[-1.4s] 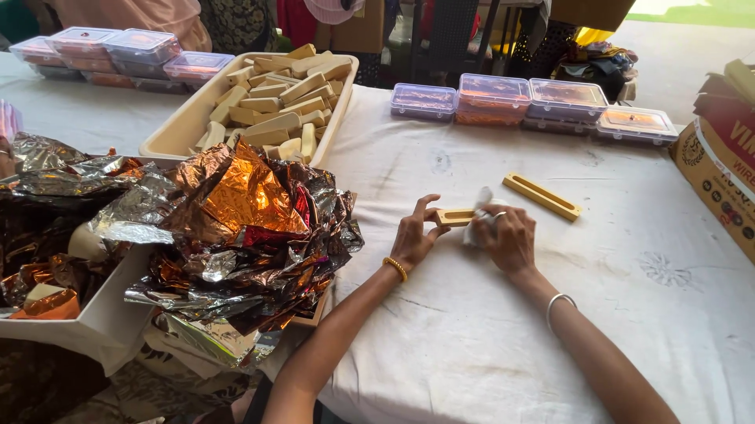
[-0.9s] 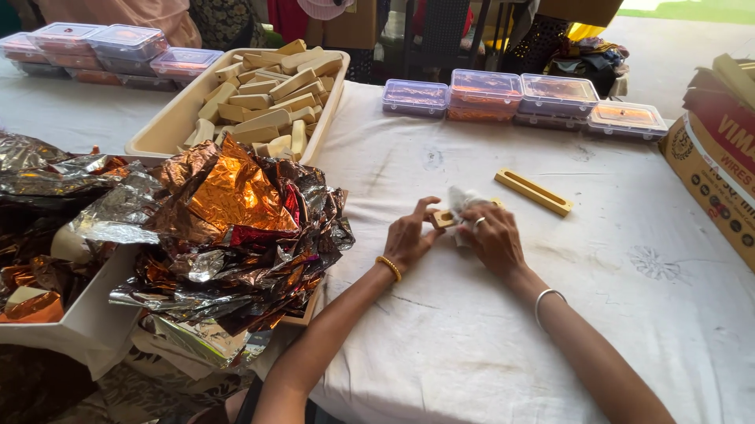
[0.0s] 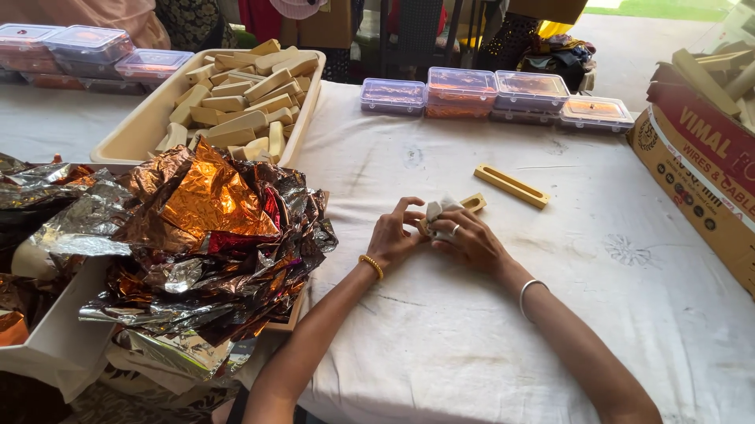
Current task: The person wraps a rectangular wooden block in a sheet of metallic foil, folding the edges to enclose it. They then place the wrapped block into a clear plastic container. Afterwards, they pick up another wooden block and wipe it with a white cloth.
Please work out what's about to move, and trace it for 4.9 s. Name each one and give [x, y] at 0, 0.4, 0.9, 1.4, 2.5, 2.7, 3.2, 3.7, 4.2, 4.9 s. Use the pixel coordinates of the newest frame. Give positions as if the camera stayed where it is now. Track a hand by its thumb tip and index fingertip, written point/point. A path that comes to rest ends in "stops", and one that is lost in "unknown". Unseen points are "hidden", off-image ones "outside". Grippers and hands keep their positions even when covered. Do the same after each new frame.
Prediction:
white cloth: [441, 217] [446, 217] [452, 222] [456, 218] [469, 205] [459, 204] [469, 204] [463, 205] [458, 209] [471, 206]
right hand: [432, 243]/[433, 225] [440, 228]/[442, 213] [448, 220]/[454, 202] [447, 221]/[455, 205] [464, 212]/[467, 199] [453, 222]/[456, 204] [468, 216]/[471, 207] [463, 216]/[463, 208] [459, 216]/[459, 212] [464, 215]/[465, 209]

